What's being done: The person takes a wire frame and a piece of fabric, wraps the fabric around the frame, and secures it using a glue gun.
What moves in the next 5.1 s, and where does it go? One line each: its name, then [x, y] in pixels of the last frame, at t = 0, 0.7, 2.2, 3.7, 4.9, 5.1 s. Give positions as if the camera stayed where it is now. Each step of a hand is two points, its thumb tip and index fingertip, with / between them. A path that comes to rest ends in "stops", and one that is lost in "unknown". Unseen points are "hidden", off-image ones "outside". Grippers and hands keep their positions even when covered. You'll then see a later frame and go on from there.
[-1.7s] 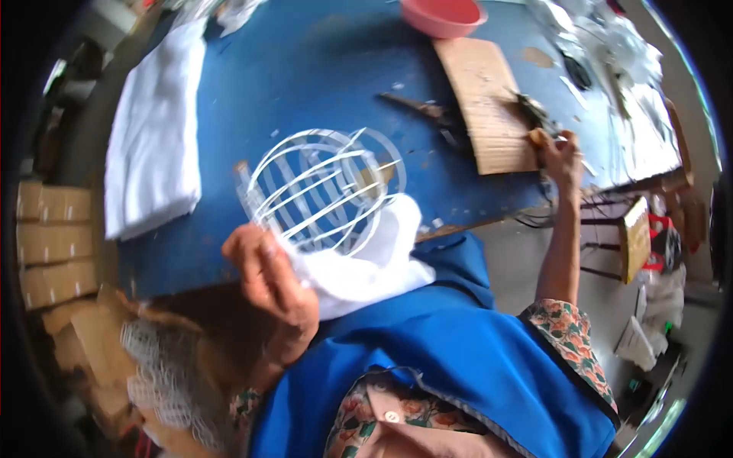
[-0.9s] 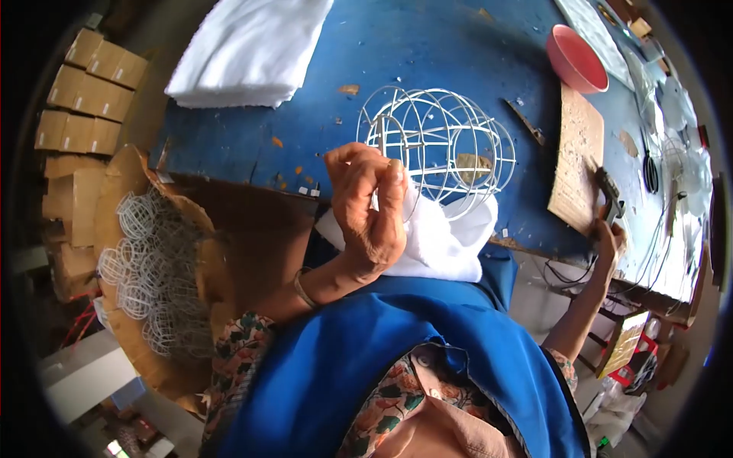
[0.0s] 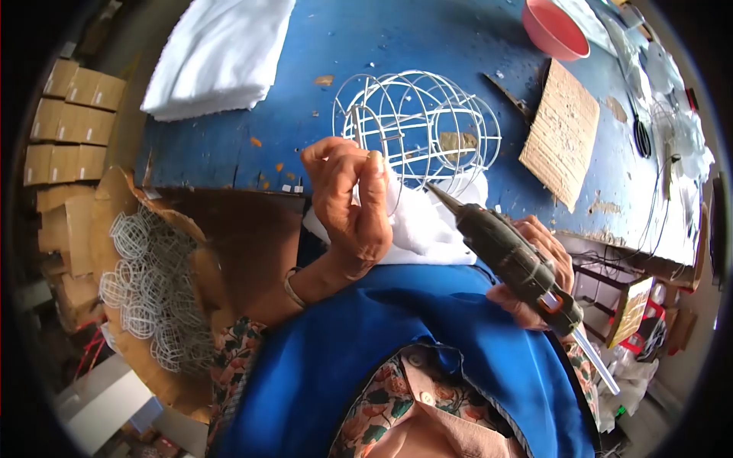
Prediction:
dark hot glue gun: [513, 263] [492, 253] [507, 256] [507, 252] [527, 249] [528, 248]
left hand: [376, 159]/[381, 173] [383, 161]/[386, 175] [381, 162]/[382, 177] [375, 162]/[378, 181] [355, 167]/[364, 147] [362, 164]/[371, 170]
right hand: [475, 288]/[502, 257] [462, 287]/[479, 249] [470, 285]/[494, 258] [468, 291]/[488, 258] [480, 285]/[500, 259] [482, 285]/[500, 260]

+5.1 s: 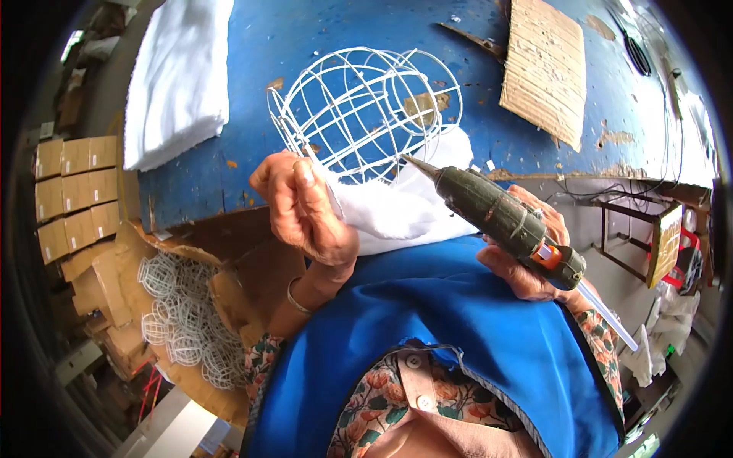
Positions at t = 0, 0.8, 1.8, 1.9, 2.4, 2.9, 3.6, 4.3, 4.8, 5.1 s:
white wire frame: [363, 116] [365, 114] [365, 115] [365, 114] [354, 112] [356, 111] [350, 110] [340, 113] [334, 112] [330, 113]
white fabric piece: [401, 211] [402, 209] [402, 211] [402, 210] [395, 210] [376, 208] [376, 209] [353, 217] [354, 205] [354, 201]
dark hot glue gun: [500, 221] [509, 213] [514, 209] [513, 207] [605, 68] [592, 72] stops
left hand: [302, 168]/[316, 169] [299, 171]/[305, 156] [293, 175]/[296, 153] [294, 174]/[298, 152] [278, 152]/[289, 140] [277, 148]/[289, 148] [279, 143]/[299, 153] [286, 138]/[300, 158] stops
right hand: [475, 262]/[490, 229] [481, 253]/[494, 226] [485, 246]/[493, 220] [484, 243]/[490, 218] [620, 68]/[599, 85] [412, 223]/[404, 188] [402, 192]/[407, 168] [381, 192]/[376, 182] [393, 162]/[394, 153] [397, 138]/[400, 134]

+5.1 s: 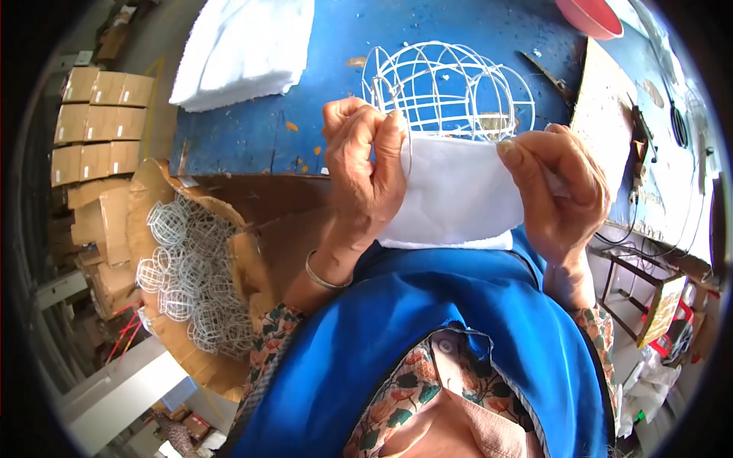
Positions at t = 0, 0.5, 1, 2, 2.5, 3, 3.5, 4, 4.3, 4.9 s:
white wire frame: [444, 105] [447, 103] [446, 104] [451, 106] [451, 107] [451, 106] [447, 105] [443, 96] [459, 95] [460, 89]
white fabric piece: [451, 192] [448, 191] [450, 190] [455, 190] [453, 192] [454, 191] [460, 191] [465, 183] [467, 192] [464, 185]
left hand: [401, 115]/[397, 141] [422, 143]/[395, 145] [420, 132]/[397, 146] [399, 133]/[384, 149] [406, 135]/[390, 150] [401, 136]/[383, 150] [400, 136]/[384, 149] [383, 116]/[371, 138] [394, 116]/[380, 139] [423, 105]/[404, 128]
right hand: [506, 149]/[514, 146] [505, 149]/[513, 146] [502, 151]/[512, 150] [510, 161]/[516, 161] [516, 172]/[523, 166] [507, 160]/[510, 159] [505, 157]/[508, 156] [517, 120]/[535, 99] [470, 116]/[518, 57] [455, 118]/[521, 24]

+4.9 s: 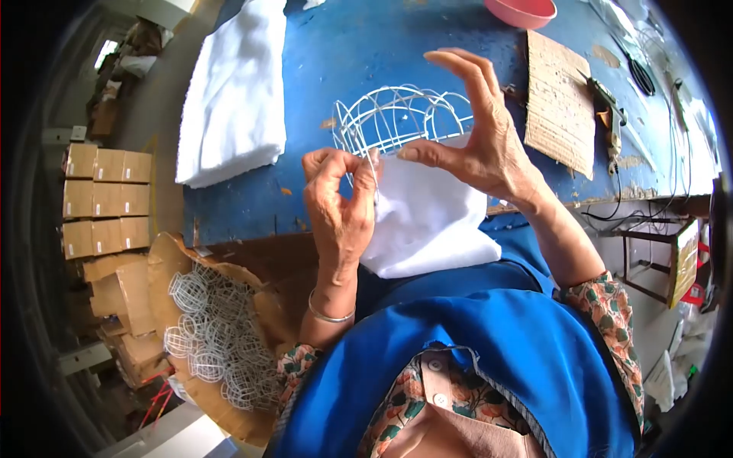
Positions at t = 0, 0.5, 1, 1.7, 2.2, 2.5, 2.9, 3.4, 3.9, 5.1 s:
white wire frame: [403, 133] [399, 143] [396, 139] [410, 128] [416, 141] [420, 132] [406, 143] [412, 144] [407, 145] [386, 151]
white fabric piece: [426, 212] [410, 207] [413, 199] [426, 192] [437, 204] [437, 196] [431, 221] [433, 212] [424, 213] [385, 210]
left hand: [376, 156]/[367, 178] [310, 115]/[335, 146] [316, 98]/[327, 137] [401, 126]/[407, 110] [425, 186]/[411, 100] [433, 181]/[402, 72] [419, 128]/[403, 89] [426, 172]/[394, 96] [419, 159]/[403, 102] [343, 98]/[317, 78]
right hand: [403, 160]/[434, 60] [552, 70]/[532, 44] [444, 177]/[462, 144] [480, 189]/[477, 204] [486, 183]/[478, 210] [503, 219]/[461, 183] [476, 247]/[452, 226] [457, 202]/[452, 200] [462, 209]/[446, 226] [449, 201]/[445, 205]

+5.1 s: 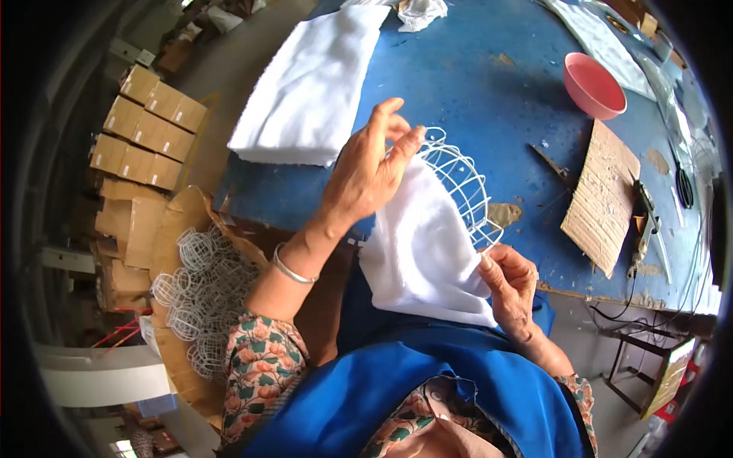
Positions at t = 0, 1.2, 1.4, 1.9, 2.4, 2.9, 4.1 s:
white wire frame: [441, 197] [451, 194] [451, 195] [448, 193] [458, 193] [449, 192] [451, 194]
white fabric piece: [421, 250] [437, 228] [438, 227] [436, 227] [450, 245] [440, 240] [436, 242]
dark hot glue gun: [645, 212] [645, 212] [645, 212] [645, 212] [645, 212] [645, 212] [538, 303]
left hand: [421, 136]/[401, 107] [470, 264]/[474, 244] [469, 270]/[480, 255] [464, 261]/[483, 245] [464, 268]/[474, 260] stops
right hand: [480, 261]/[474, 263] [481, 257]/[474, 258] [481, 255]/[474, 257] [481, 266]/[482, 259] [573, 242]/[591, 232] [630, 231]/[646, 242] [511, 338]/[515, 313]

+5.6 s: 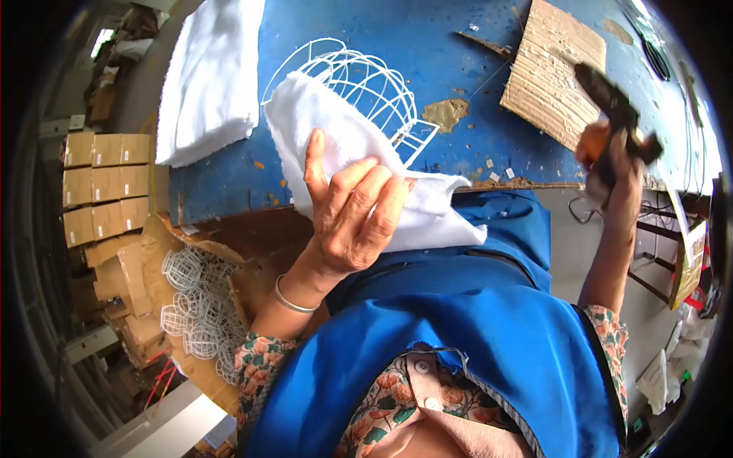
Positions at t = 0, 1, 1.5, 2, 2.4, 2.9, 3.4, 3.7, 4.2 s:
white fabric piece: [357, 169] [373, 196] [373, 183] [362, 192] [349, 181] [348, 185] [323, 207] [369, 192] [323, 183]
left hand: [407, 189]/[406, 177] [282, 70]/[224, 56] [334, 82]/[267, 54] [317, 77]/[260, 54] [298, 118]/[261, 88] [313, 143]/[260, 110] [311, 156]/[255, 126] [315, 168]/[254, 133] [307, 205]/[257, 169]
right hand: [621, 130]/[590, 131] [423, 198]/[419, 151] [415, 171]/[415, 180] [412, 161]/[410, 170] [430, 127]/[425, 137] [428, 122]/[419, 121] [471, 101]/[463, 77] [389, 425]/[309, 440] [364, 306]/[333, 258]

